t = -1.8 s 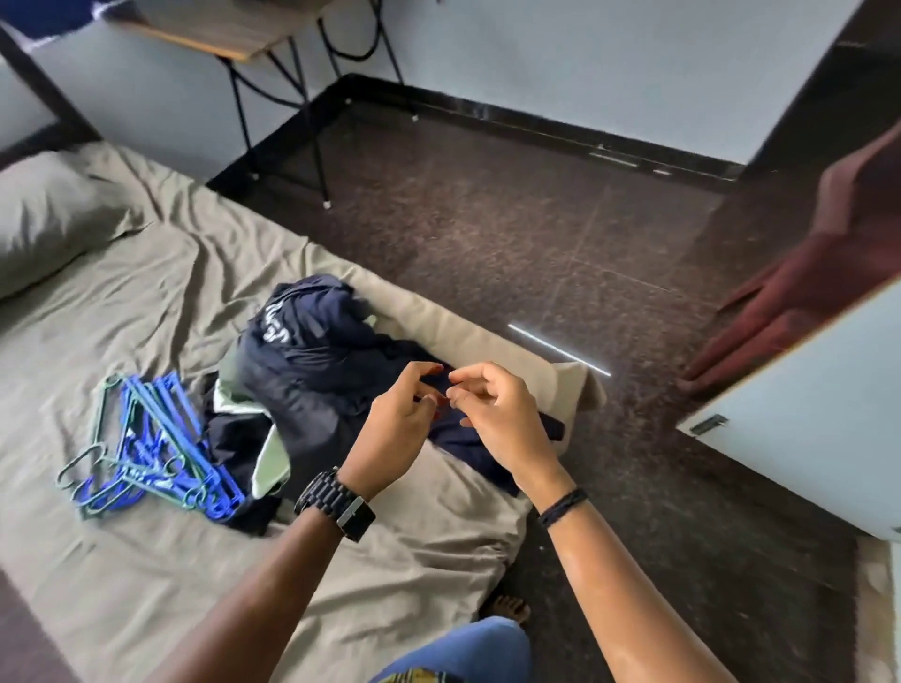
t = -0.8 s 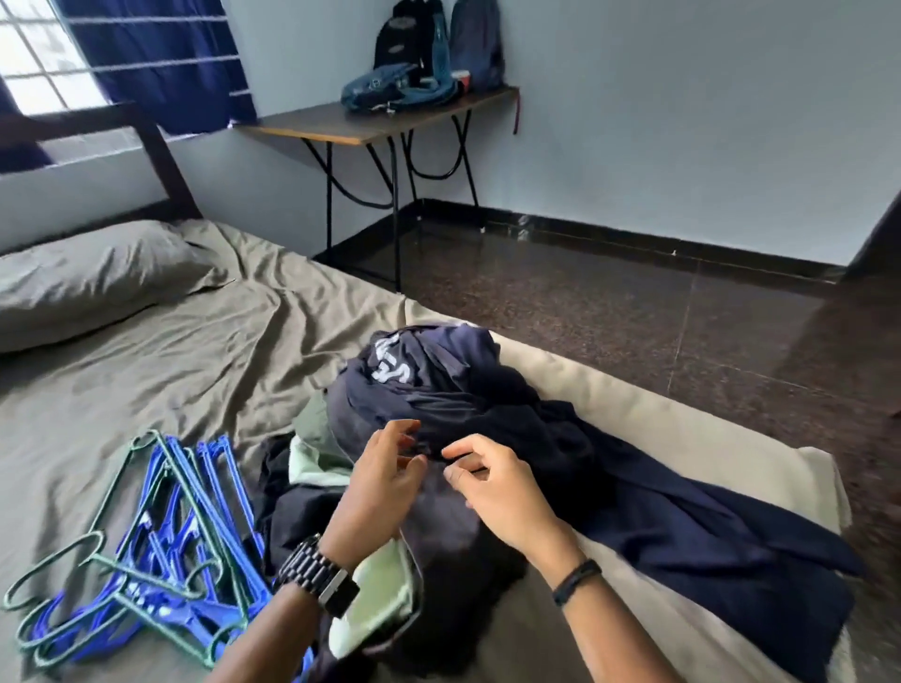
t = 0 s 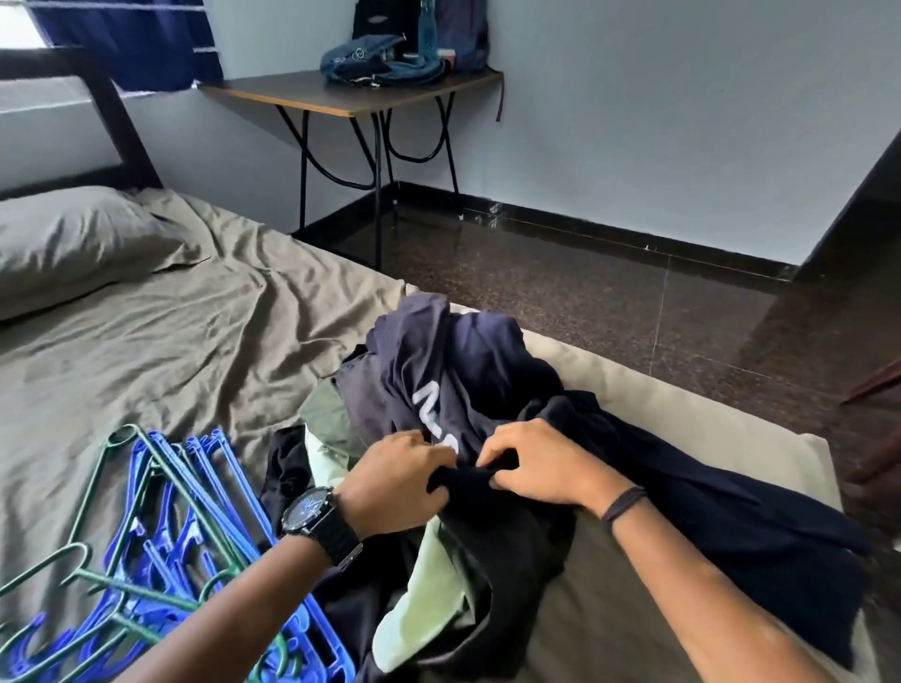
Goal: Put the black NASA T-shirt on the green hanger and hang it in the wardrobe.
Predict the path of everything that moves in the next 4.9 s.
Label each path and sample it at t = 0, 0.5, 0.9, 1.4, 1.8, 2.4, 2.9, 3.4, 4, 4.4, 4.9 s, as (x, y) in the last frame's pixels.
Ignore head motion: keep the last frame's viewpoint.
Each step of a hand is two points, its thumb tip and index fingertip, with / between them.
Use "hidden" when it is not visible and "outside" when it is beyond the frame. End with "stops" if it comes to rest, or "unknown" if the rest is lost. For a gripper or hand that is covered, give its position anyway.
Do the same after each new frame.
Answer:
black NASA T-shirt: (443, 408) (468, 469) (537, 446) (800, 354) outside hidden hidden hidden (679, 634) (639, 599) (609, 609)
left hand: (440, 488)/(447, 474) (461, 418)/(480, 409) (541, 339)/(531, 317) (803, 144)/(716, 138) outside unknown
right hand: (489, 474)/(473, 461) (513, 463)/(518, 447) (638, 353)/(649, 371) outside unknown

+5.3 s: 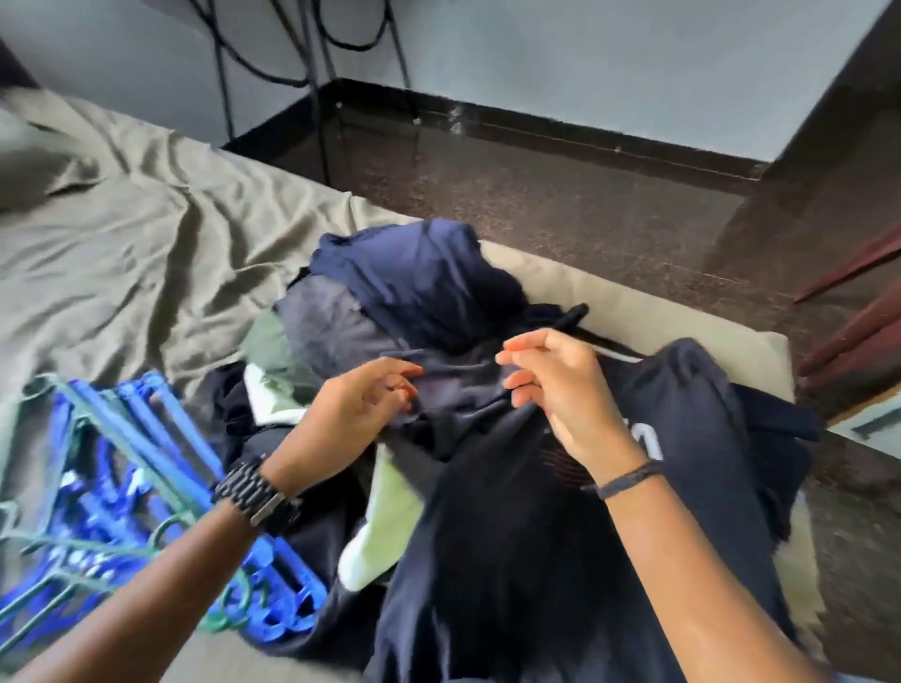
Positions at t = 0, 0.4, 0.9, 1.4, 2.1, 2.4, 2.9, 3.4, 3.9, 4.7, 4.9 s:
black NASA T-shirt: (563, 521) (563, 521) (563, 521) (563, 521) (563, 521) (563, 521) (563, 521) (574, 489) (576, 488) stops
green plastic hanger: (77, 486) (77, 486) (77, 486) (124, 488) (533, 293) (694, 367) (685, 424) (760, 412) (754, 395) (765, 375) (773, 366)
left hand: (408, 397)/(431, 376) (167, 525)/(160, 490) (132, 556)/(82, 540) (151, 531)/(78, 514) (468, 459)/(477, 411) (547, 407)/(580, 375) (551, 360)/(586, 356) (584, 314)/(578, 303) (574, 306)/(555, 308) (563, 304)/(589, 307) (563, 302)/(591, 295)
right hand: (515, 354)/(509, 351) (241, 501)/(222, 502) (212, 538)/(208, 510) (239, 543)/(219, 505) (508, 474)/(509, 461) (611, 455)/(609, 473) (754, 415)/(761, 419) (835, 433)/(819, 425) (815, 412)/(812, 406) (836, 395)/(831, 383) (850, 372)/(832, 367)

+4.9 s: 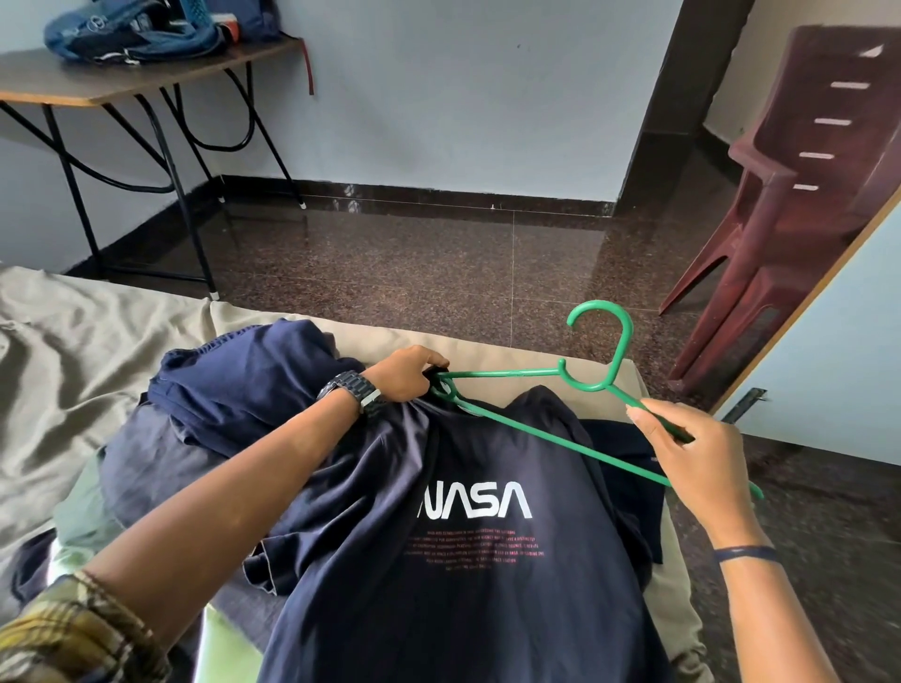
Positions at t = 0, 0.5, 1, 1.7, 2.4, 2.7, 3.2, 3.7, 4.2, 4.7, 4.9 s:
black NASA T-shirt: (470, 563) (468, 559) (460, 561) (449, 570) (465, 555) (472, 546) (478, 544) (500, 528) (565, 467) (764, 311) outside
green plastic hanger: (584, 411) (551, 403) (497, 391) (450, 362) (434, 365) (437, 365) (473, 373) (516, 316) (593, 168) outside hidden
left hand: (413, 380)/(442, 365) (438, 383)/(477, 367) (456, 377)/(475, 368) (426, 348)/(431, 354) (420, 342)/(402, 366) (417, 346)/(394, 365) (456, 348)/(431, 369) (490, 280)/(471, 308) (556, 102)/(539, 168) outside outside
right hand: (635, 409)/(635, 400) (609, 387)/(606, 372) (539, 358)/(538, 373) (453, 458)/(414, 423) (562, 440)/(549, 428) (606, 406)/(582, 400) (600, 375)/(579, 367) (616, 292)/(598, 264) (800, 198)/(778, 216) outside unknown

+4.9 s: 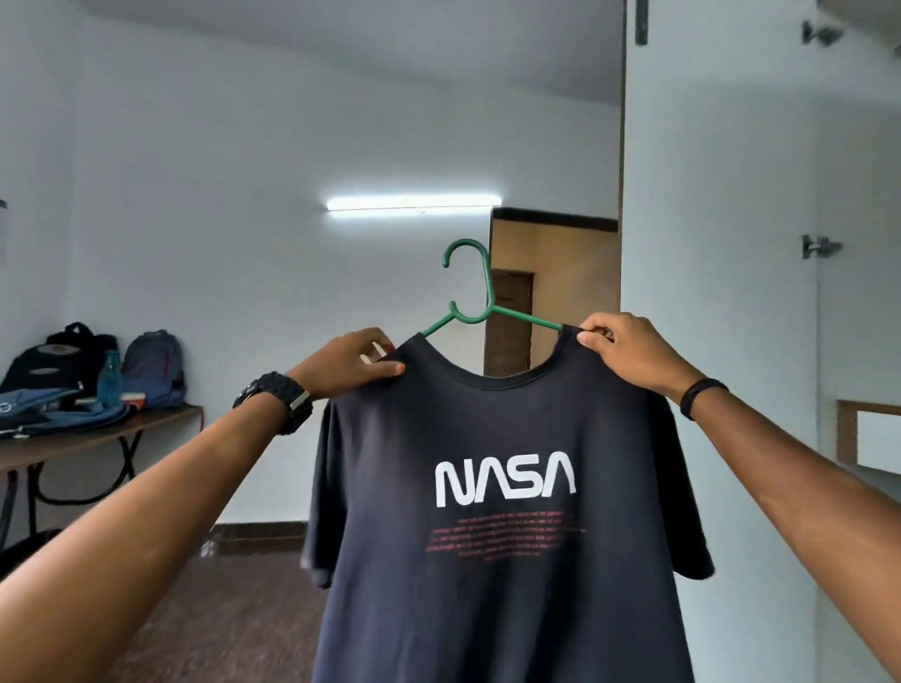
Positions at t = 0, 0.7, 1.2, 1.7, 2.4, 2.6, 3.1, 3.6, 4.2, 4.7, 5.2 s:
black NASA T-shirt: (503, 535) (484, 498) (504, 511) (534, 506) (664, 530) (784, 546) outside outside outside outside outside
green plastic hanger: (479, 335) (459, 301) (478, 310) (502, 308) (641, 315) (760, 333) outside outside outside outside outside
left hand: (403, 365)/(393, 359) (419, 289)/(421, 305) (439, 300)/(441, 318) (444, 317)/(445, 328) (584, 318)/(577, 323) (678, 351)/(653, 336) (771, 332)/(775, 326) (896, 142)/outside outside outside outside
right hand: (580, 331)/(576, 340) (618, 318)/(618, 321) (593, 321)/(594, 340) (618, 305)/(618, 319) (798, 325)/(822, 350) outside outside outside outside outside outside

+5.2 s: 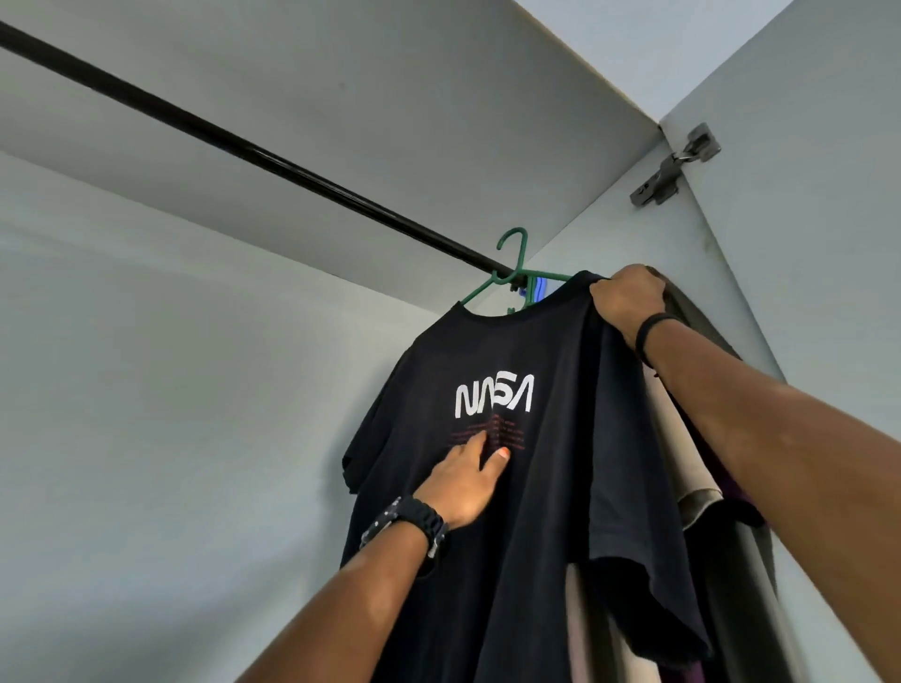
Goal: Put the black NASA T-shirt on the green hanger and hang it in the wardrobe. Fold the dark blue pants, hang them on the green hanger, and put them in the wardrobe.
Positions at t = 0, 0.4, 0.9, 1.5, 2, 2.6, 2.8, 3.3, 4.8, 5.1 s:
black NASA T-shirt: (507, 472) (528, 453) (518, 489) (549, 544) (549, 544) hidden hidden hidden hidden hidden
green plastic hanger: (510, 286) (523, 310) (527, 329) (556, 322) hidden hidden hidden hidden hidden hidden
left hand: (506, 445)/(487, 425) (545, 446)/(522, 429) (553, 462)/(531, 448) outside unknown
right hand: (602, 283)/(611, 290) (583, 287)/(594, 284) (582, 323)/(597, 308) outside/(693, 665) unknown

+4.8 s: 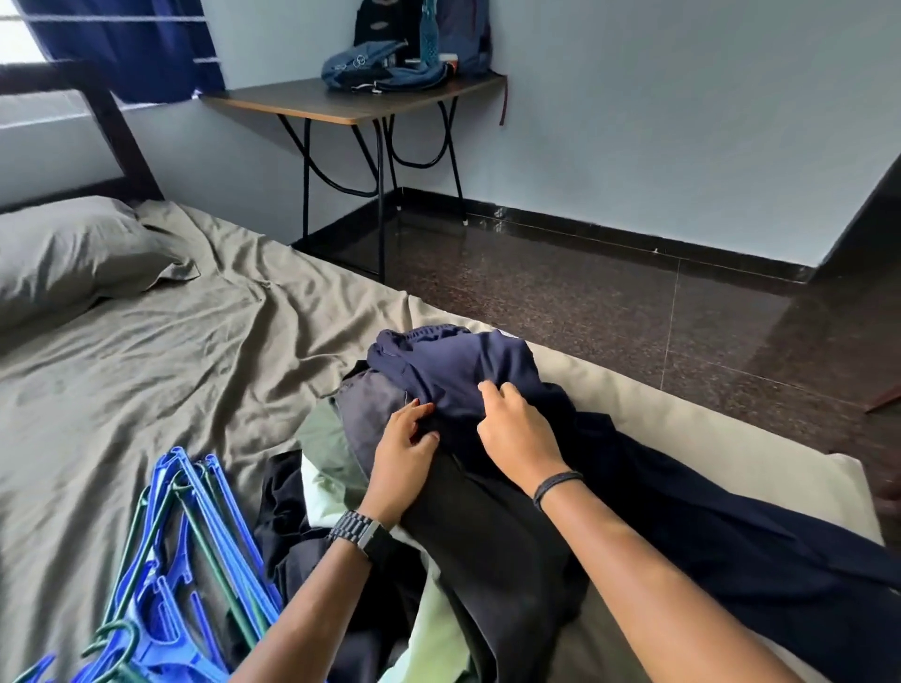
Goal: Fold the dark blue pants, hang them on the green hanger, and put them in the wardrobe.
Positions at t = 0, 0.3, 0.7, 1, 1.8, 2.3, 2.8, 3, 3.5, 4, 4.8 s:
dark blue pants: (563, 430) (576, 442) (604, 448) (628, 488) (638, 498) (777, 412) outside outside outside outside hidden
left hand: (431, 430)/(432, 399) (440, 397)/(426, 415) (501, 422)/(492, 401) (606, 483)/(606, 469) (669, 437)/(669, 429) (887, 133)/(897, 86) unknown
right hand: (492, 408)/(485, 380) (527, 453)/(511, 443) (540, 478)/(515, 455) (578, 392)/(573, 378) (635, 359)/(641, 362) outside unknown

